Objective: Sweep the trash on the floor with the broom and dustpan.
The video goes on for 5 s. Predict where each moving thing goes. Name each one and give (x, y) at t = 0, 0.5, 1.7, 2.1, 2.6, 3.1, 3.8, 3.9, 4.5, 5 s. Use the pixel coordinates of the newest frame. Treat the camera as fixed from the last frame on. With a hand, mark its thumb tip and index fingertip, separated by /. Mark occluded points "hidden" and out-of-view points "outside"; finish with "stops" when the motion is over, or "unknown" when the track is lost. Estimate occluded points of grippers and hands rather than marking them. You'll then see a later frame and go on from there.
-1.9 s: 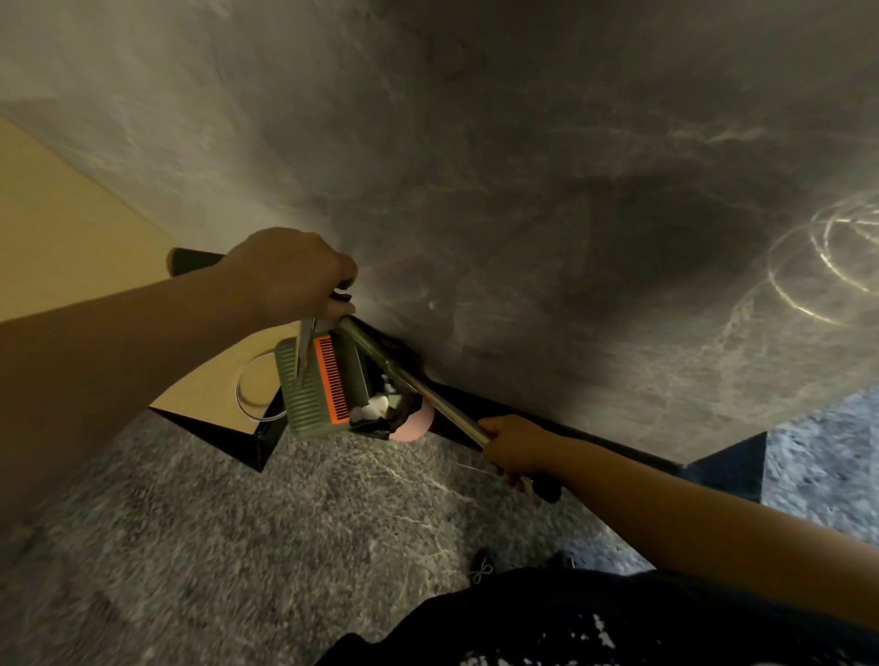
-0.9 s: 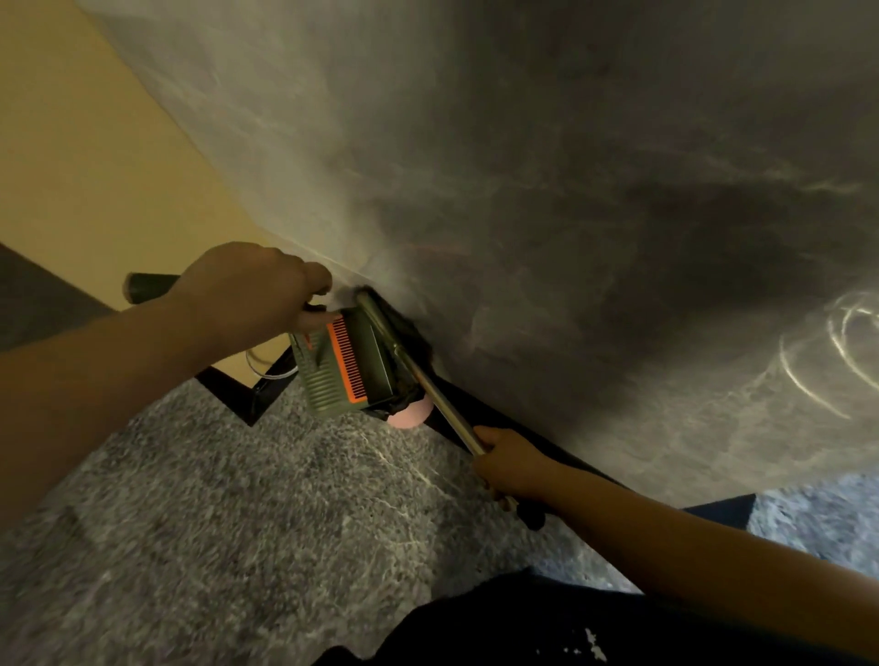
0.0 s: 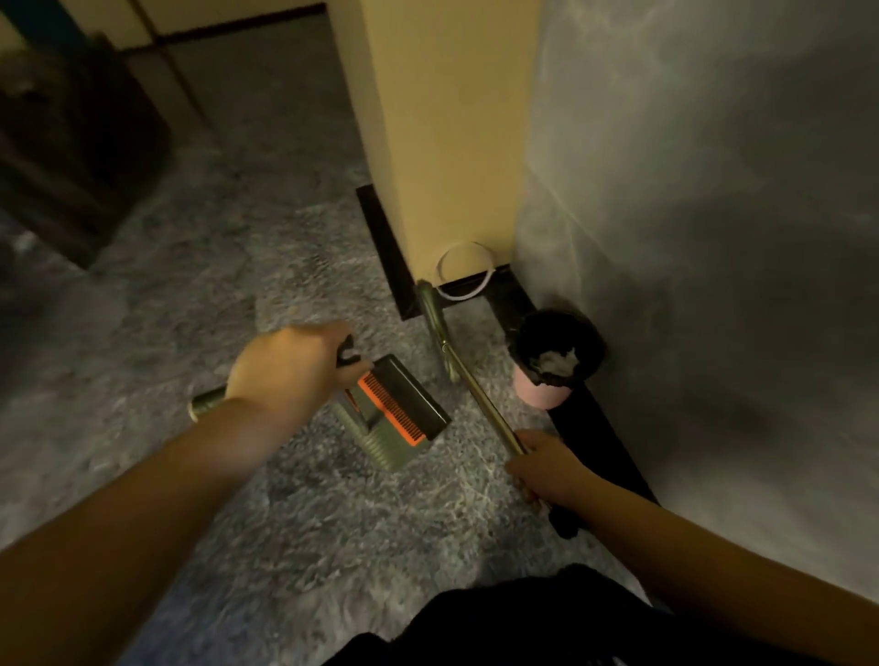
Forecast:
green dustpan with orange comb: (390, 412) (354, 515) (356, 519) (282, 629) outside outside outside outside outside outside
broom with metal handle: (470, 382) (382, 423) (346, 463) (282, 544) outside outside outside outside outside outside
left hand: (365, 369)/(339, 357) (309, 496)/(288, 505) (336, 538)/(338, 540) (272, 657)/(277, 662) outside outside outside outside outside outside
right hand: (508, 465)/(508, 463) (452, 463)/(440, 460) (428, 454)/(405, 449) (372, 511)/(350, 517) (275, 660)/(258, 660) outside (18, 652)/(33, 625) outside/(14, 651) outside outside

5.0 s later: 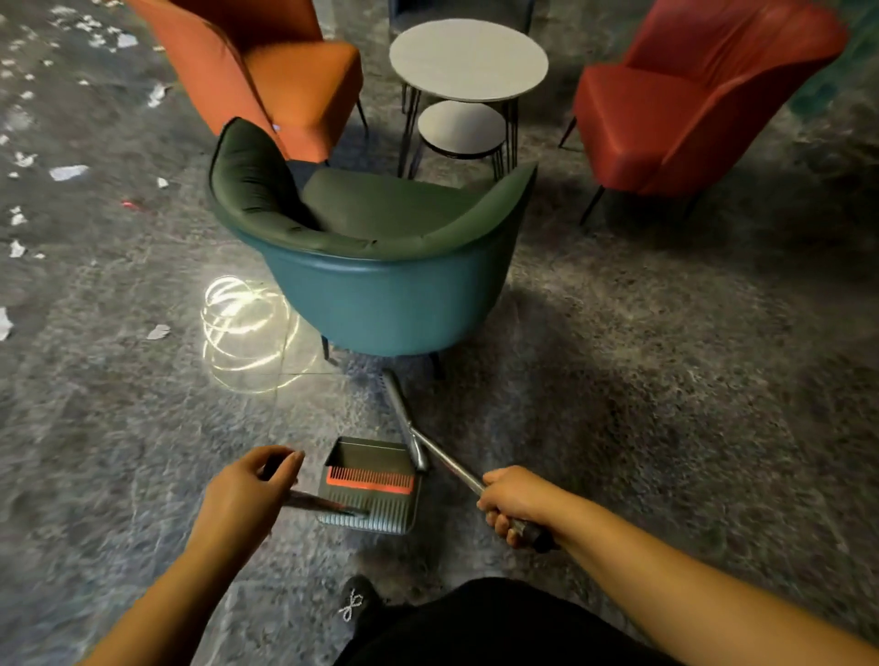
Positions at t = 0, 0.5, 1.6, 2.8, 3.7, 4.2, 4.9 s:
green dustpan with orange comb: (369, 485) (171, 390) outside outside outside outside outside
broom with metal handle: (439, 455) (253, 371) (53, 195) outside outside outside outside
small white paper scrap: (158, 331) (158, 331) (158, 331) (131, 346) hidden hidden hidden
left hand: (291, 452)/(290, 456) (100, 385)/(102, 390) outside outside outside outside outside
right hand: (478, 504)/(466, 498) (297, 414)/(293, 408) (96, 222)/(84, 218) outside outside outside outside

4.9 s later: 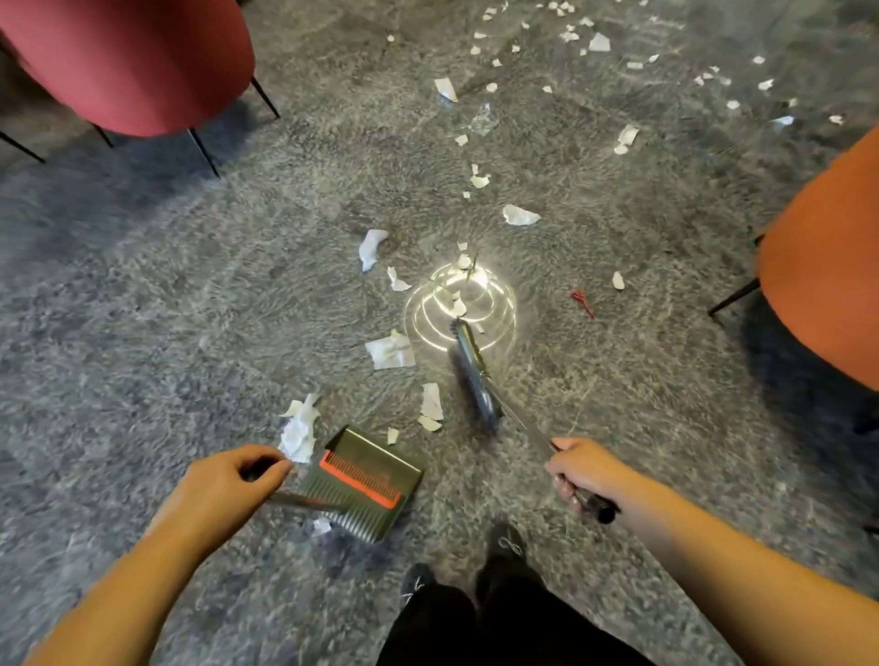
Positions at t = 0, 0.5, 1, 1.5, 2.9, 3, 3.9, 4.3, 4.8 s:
green dustpan with orange comb: (361, 485) (335, 424) (320, 425) (221, 478) (62, 441) (38, 461) outside outside outside
broom with metal handle: (505, 404) (425, 405) (383, 421) (338, 405) (235, 392) (226, 400) (72, 562) (151, 550) (190, 600)
square white tissue: (390, 352) (390, 352) (288, 353) (214, 397) (140, 376) (126, 385) outside outside (15, 639)
left hand: (289, 461)/(288, 456) (297, 386)/(297, 387) (275, 400)/(278, 400) (104, 485)/(107, 474) outside outside outside outside outside
right hand: (551, 470)/(551, 441) (467, 458)/(463, 433) (436, 461)/(429, 438) (371, 474)/(385, 441) (273, 437)/(275, 413) (263, 445)/(267, 418) (104, 639)/(133, 584) (179, 647)/(213, 582) outside

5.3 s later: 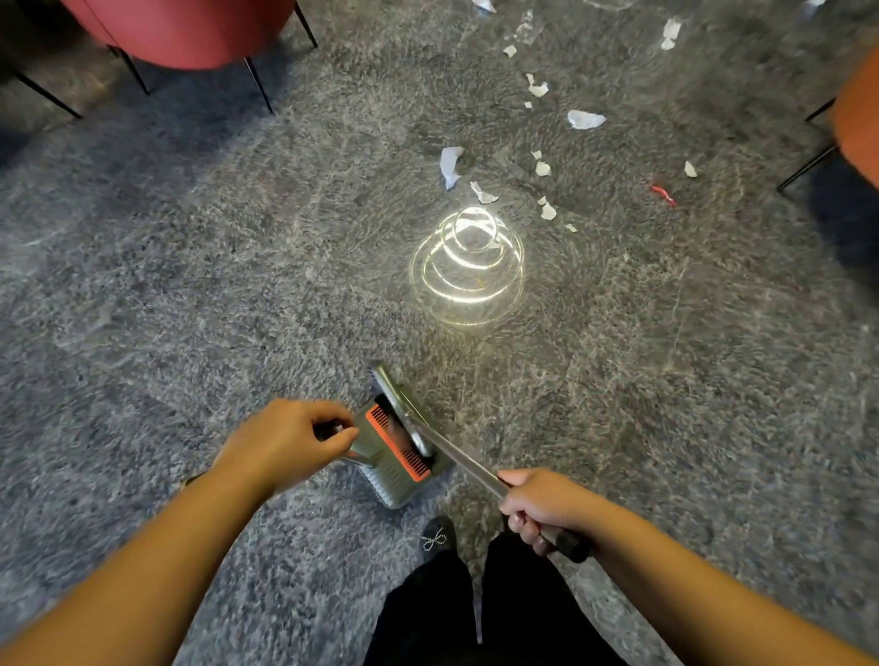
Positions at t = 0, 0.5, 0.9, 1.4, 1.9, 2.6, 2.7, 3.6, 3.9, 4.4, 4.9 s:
green dustpan with orange comb: (393, 453) (398, 436) (452, 311) (519, 167) (492, 58) (469, 14) (471, 8) outside outside outside outside
broom with metal handle: (442, 444) (470, 420) (516, 313) (579, 155) (560, 57) (539, 5) (550, 4) (552, 70) (580, 46) (591, 11) outside
square white tissue: (459, 399) (410, 417) (471, 274) (573, 73) outside outside outside outside outside outside outside
long bluish-white tissue: (449, 166) (449, 166) (449, 166) (449, 166) (449, 166) (449, 166) (449, 166) (449, 166) outside outside outside
left hand: (354, 433)/(357, 432) (331, 433)/(335, 434) (376, 316)/(383, 314) (455, 147)/(456, 156) (428, 44)/(431, 47) (419, 14)/(423, 16) (426, 9)/(429, 16) outside outside outside outside
right hand: (510, 509)/(493, 477) (538, 491)/(522, 454) (579, 394)/(556, 366) (657, 223)/(629, 194) (623, 115)/(605, 91) (621, 31)/(596, 29) (626, 24)/(600, 24) (622, 63)/(604, 75) (636, 44)/(621, 52) (646, 20)/(635, 28) (549, 5)/(538, 15)

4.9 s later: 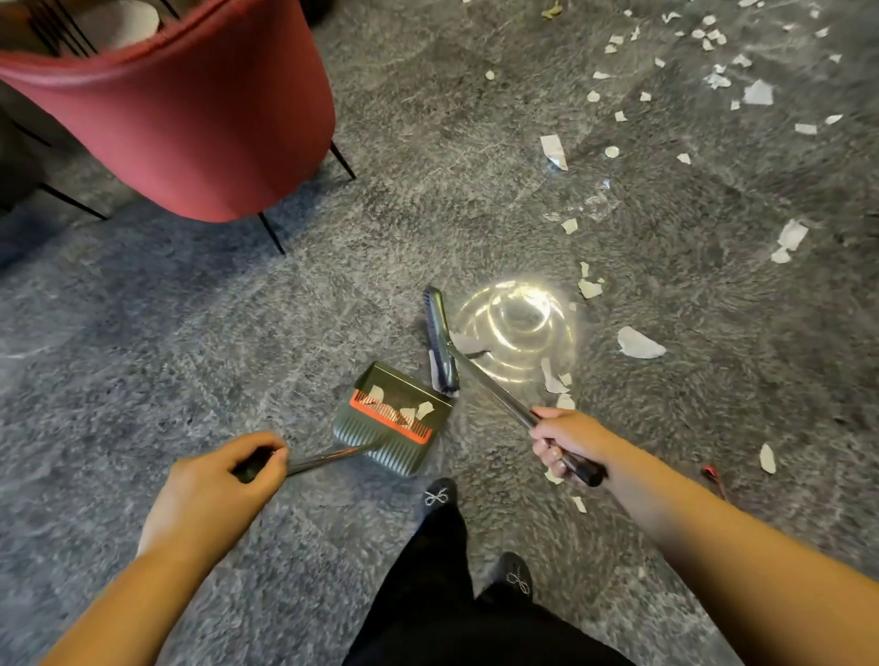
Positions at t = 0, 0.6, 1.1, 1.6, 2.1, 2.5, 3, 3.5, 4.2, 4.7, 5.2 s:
green dustpan with orange comb: (391, 420) (398, 334) (525, 330) (592, 376) (567, 374) (583, 353) (736, 375) outside outside (785, 231) (717, 251)
broom with metal handle: (481, 376) (547, 361) (671, 375) (731, 481) (649, 514) (676, 436) (814, 395) outside (875, 395) (796, 283) (816, 278)
square white tissue: (437, 371) (496, 354) (631, 371) (683, 453) (628, 514) (650, 433) (771, 439) outside (833, 349) (746, 256) (743, 252)
long bluish-white tissue: (467, 343) (546, 323) (707, 346) (746, 368) (746, 368) (718, 361) (740, 332) (681, 260) stops
wedge-shaped white paper scrap: (639, 345) (639, 345) (639, 345) (639, 345) (639, 345) (639, 345) (783, 321) hidden hidden hidden hidden
red plastic scrap: (713, 478) (713, 478) (713, 478) (713, 478) (713, 478) (713, 478) (751, 477) (814, 475) (764, 395) (694, 305) (707, 306)
small oval paper scrap: (768, 459) (768, 459) (768, 459) (768, 459) (768, 459) (768, 459) (768, 459) (787, 466) (728, 367) (706, 331) (706, 331)
left hand: (285, 452)/(290, 438) (320, 342)/(322, 341) (443, 324)/(453, 313) (511, 332)/(530, 324) (496, 332)/(515, 325) (512, 318)/(528, 312) (652, 340)/(675, 330) (832, 350)/(867, 343) (815, 245)/(843, 237) (710, 207)/(734, 188) (653, 227)/(672, 217)
right hand: (533, 437)/(527, 410) (583, 425)/(577, 416) (713, 471)/(696, 442) (743, 582)/(743, 553) (622, 551)/(641, 551) (661, 468)/(678, 466) (817, 446)/(845, 448) outside outside/(861, 433) (822, 339)/(804, 331) (852, 332)/(829, 321)

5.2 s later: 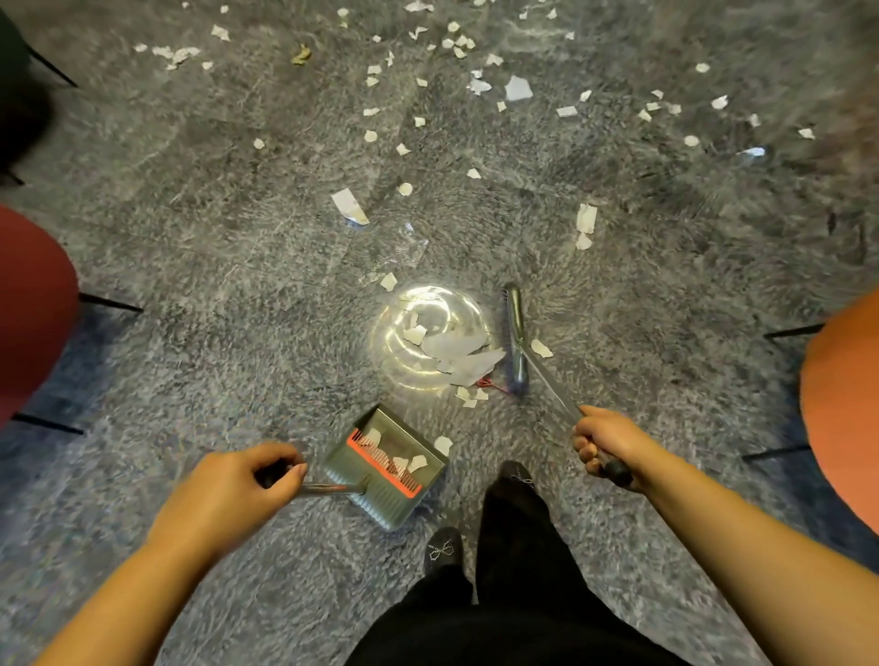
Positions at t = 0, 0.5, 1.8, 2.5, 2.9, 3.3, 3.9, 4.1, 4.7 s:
green dustpan with orange comb: (385, 467) (425, 442) (455, 406) (421, 440) (374, 470) (316, 491) (289, 504) (292, 508) (294, 491)
broom with metal handle: (543, 375) (552, 332) (539, 337) (471, 407) (474, 399) (427, 388) (360, 454) (374, 463) (401, 414)
square white tissue: (474, 365) (491, 346) (491, 349) (439, 394) (396, 431) (345, 456) hidden hidden hidden
long bluish-white tissue: (450, 345) (450, 345) (463, 333) (380, 378) (350, 405) (350, 405) (291, 475) (291, 470) (291, 453)
red plastic scrap: (488, 384) (488, 384) (508, 379) hidden hidden hidden hidden hidden hidden
left hand: (304, 470)/(306, 469) (377, 426)/(375, 423) (405, 402)/(407, 402) (373, 437)/(375, 438) (307, 470)/(311, 473) (248, 488)/(252, 495) (238, 496)/(243, 496) (238, 494)/(243, 498) (230, 496)/(235, 504)
right hand: (580, 436)/(570, 412) (602, 384)/(590, 365) (585, 373)/(578, 363) (533, 439)/(521, 427) (538, 430)/(522, 420) (487, 425)/(471, 409) (438, 471)/(418, 444) (451, 474)/(429, 448) (487, 446)/(466, 426)

